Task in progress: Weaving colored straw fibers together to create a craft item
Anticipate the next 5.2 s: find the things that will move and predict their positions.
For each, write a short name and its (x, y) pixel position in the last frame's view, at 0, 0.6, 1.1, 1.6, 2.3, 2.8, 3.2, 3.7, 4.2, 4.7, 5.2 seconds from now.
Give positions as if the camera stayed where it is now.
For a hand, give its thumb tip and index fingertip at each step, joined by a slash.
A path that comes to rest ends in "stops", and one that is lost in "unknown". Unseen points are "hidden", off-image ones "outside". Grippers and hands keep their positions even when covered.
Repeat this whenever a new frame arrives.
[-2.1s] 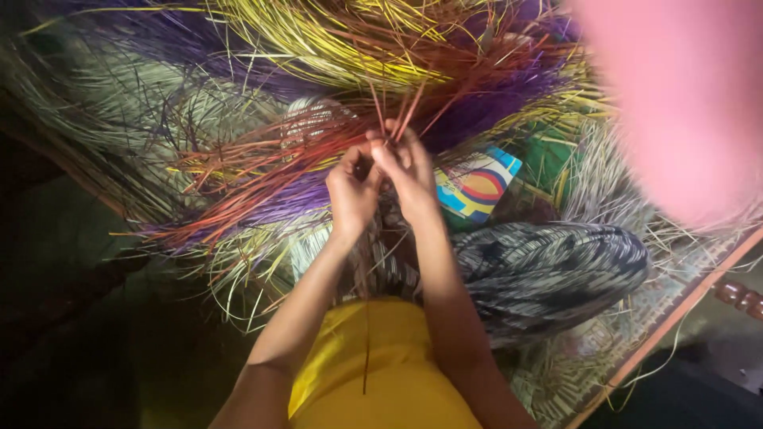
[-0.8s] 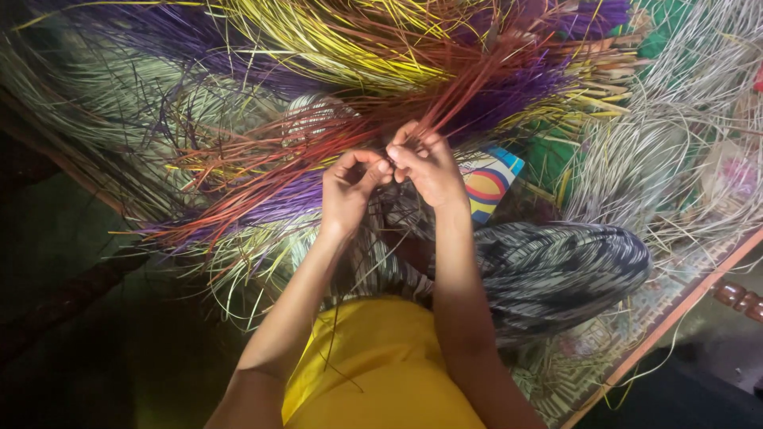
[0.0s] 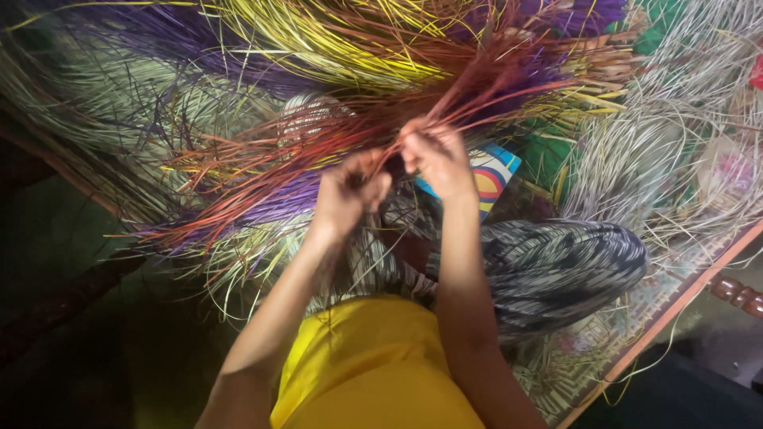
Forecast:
bunch of red-orange straw strands: (396, 147) (402, 145) (395, 137) (391, 148) (393, 145) (391, 149) (389, 151) (395, 148) (375, 140) (375, 148) (371, 156)
left hand: (393, 180)/(384, 157) (391, 187)/(374, 141) (375, 173)/(377, 137) (377, 176)/(376, 171) (387, 164)/(366, 155) (381, 158)/(374, 158) (389, 168)/(380, 167) (389, 171)/(382, 155) (376, 158)/(365, 142) (377, 162)/(366, 148) (370, 162)/(367, 148)
right hand: (406, 139)/(403, 132) (388, 157)/(385, 149) (459, 101)/(452, 79) (395, 132)/(391, 125) (393, 147)/(389, 140) (391, 153)/(390, 146) (386, 158)/(388, 141) (397, 149)/(400, 130) (376, 149)/(423, 97) (380, 150)/(394, 123) (385, 164)/(391, 155)

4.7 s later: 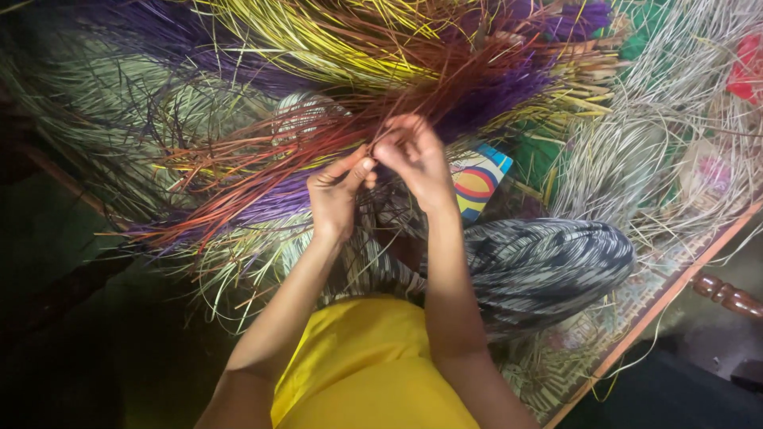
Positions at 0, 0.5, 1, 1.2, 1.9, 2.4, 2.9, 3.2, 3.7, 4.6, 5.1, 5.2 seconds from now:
bunch of red-orange straw strands: (371, 148) (366, 156) (365, 164) (368, 155) (370, 155) (370, 158) (380, 165) (384, 163) (385, 158) (381, 144) (363, 153) (364, 151)
left hand: (372, 162)/(362, 148) (365, 162)/(362, 149) (361, 169)/(361, 158) (367, 162)/(366, 160) (377, 162)/(373, 165) (369, 161)/(368, 163) (375, 168)/(380, 178) (385, 181)/(379, 183) (376, 176)/(374, 169) (370, 172)/(366, 147) (361, 163)/(357, 144) (372, 170)/(369, 152)
right hand: (375, 150)/(389, 123) (381, 164)/(387, 155) (368, 181)/(374, 161) (377, 156)/(378, 144) (369, 152)/(369, 144) (375, 148)/(371, 146) (371, 146)/(371, 139) (362, 134)/(373, 156) (424, 97)/(405, 121) (388, 135)/(385, 127) (374, 161)/(376, 151) (366, 157)/(362, 136)

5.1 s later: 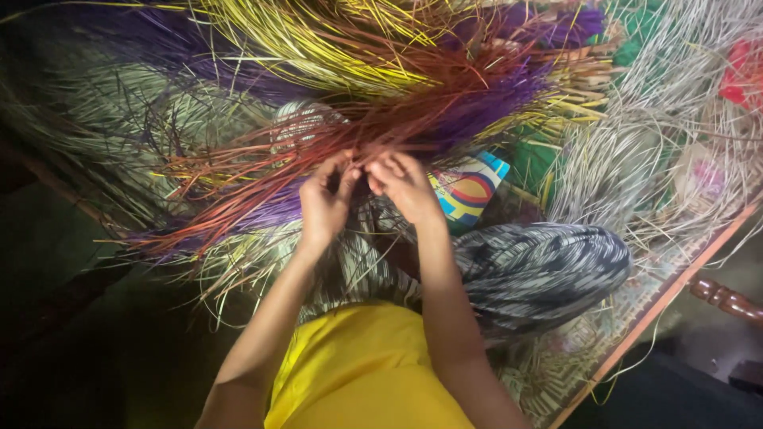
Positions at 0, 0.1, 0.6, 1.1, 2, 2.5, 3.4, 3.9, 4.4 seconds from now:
bunch of red-orange straw strands: (361, 161) (362, 159) (362, 156) (332, 151) (325, 159) (350, 167) (348, 164) (351, 164) (343, 166)
left hand: (359, 171)/(355, 153) (370, 178)/(367, 161) (357, 172)/(353, 153) (337, 159)/(330, 143) (331, 163)/(323, 166) (348, 174)/(340, 172) (337, 168)/(339, 169) (349, 174)/(344, 167) (350, 180)/(351, 178)
right hand: (372, 168)/(374, 159) (364, 165)/(360, 144) (398, 135)/(400, 115) (420, 148)/(410, 138) (371, 144)/(368, 142) (384, 170)/(381, 168) (387, 174)/(379, 168) (419, 179)/(407, 155) (374, 191)/(363, 188)

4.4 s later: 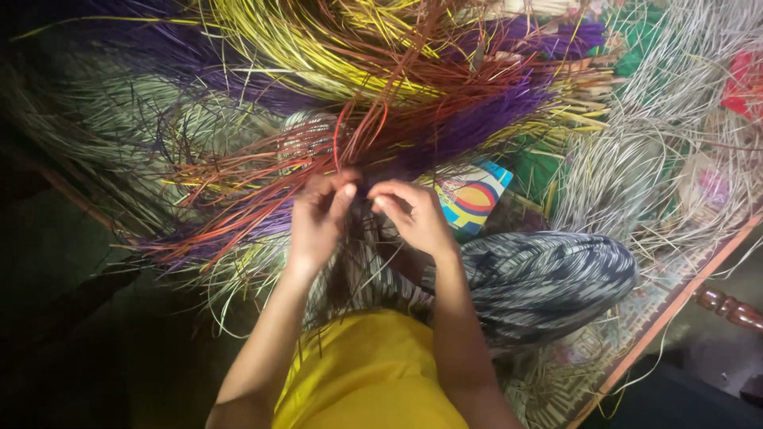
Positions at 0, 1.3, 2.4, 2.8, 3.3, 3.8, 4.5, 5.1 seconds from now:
left hand: (354, 188)/(355, 186) (334, 168)/(335, 172) (341, 170)/(349, 163) (348, 170)/(352, 164) (350, 176)/(355, 168) (347, 175)/(354, 166) (343, 172)/(349, 172) (343, 175)/(347, 171)
right hand: (378, 199)/(367, 196) (430, 169)/(423, 163) (361, 169)/(368, 162) (367, 169)/(369, 165) (410, 216)/(409, 203) (352, 183)/(357, 174) (350, 181)/(349, 183) (354, 181)/(347, 180)

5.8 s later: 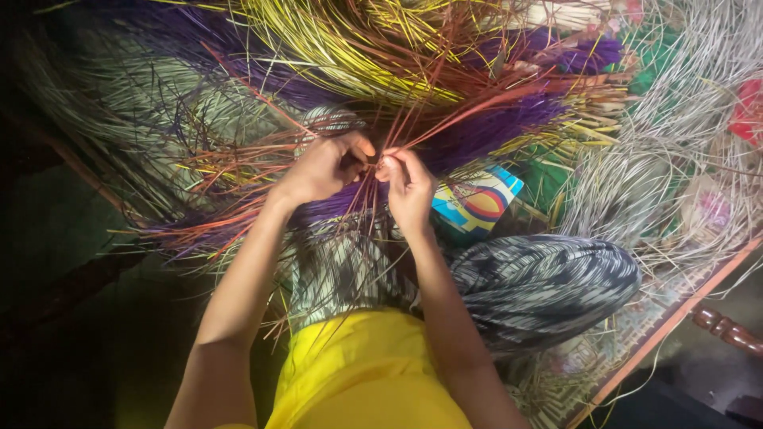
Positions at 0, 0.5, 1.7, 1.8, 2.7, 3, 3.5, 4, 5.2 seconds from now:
left hand: (359, 172)/(372, 158) (362, 165)/(363, 164) (376, 171)/(368, 170) (375, 170)/(368, 169) (372, 167)/(372, 162) (371, 171)/(370, 167) (372, 165)/(369, 164) stops
right hand: (389, 156)/(384, 152) (381, 164)/(380, 154) (381, 167)/(387, 153) (382, 168)/(386, 154) (389, 165)/(385, 163) (384, 176)/(379, 175) (382, 171)/(384, 163) (383, 173)/(378, 165) (385, 165)/(385, 162)

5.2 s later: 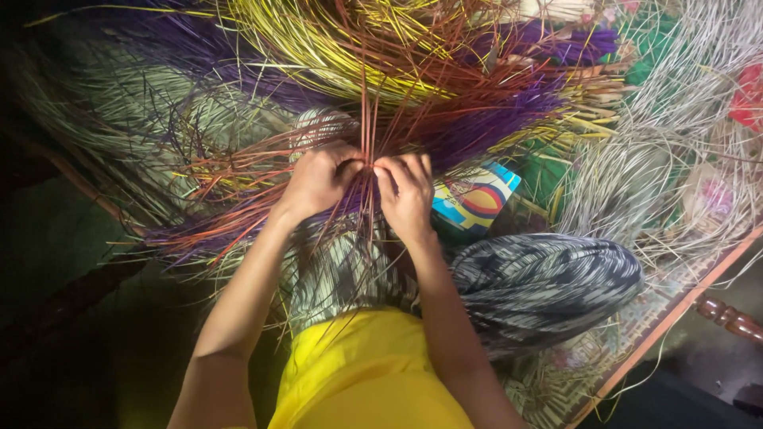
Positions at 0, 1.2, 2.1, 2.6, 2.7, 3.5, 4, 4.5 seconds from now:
left hand: (362, 163)/(364, 163) (366, 175)/(364, 169) stops

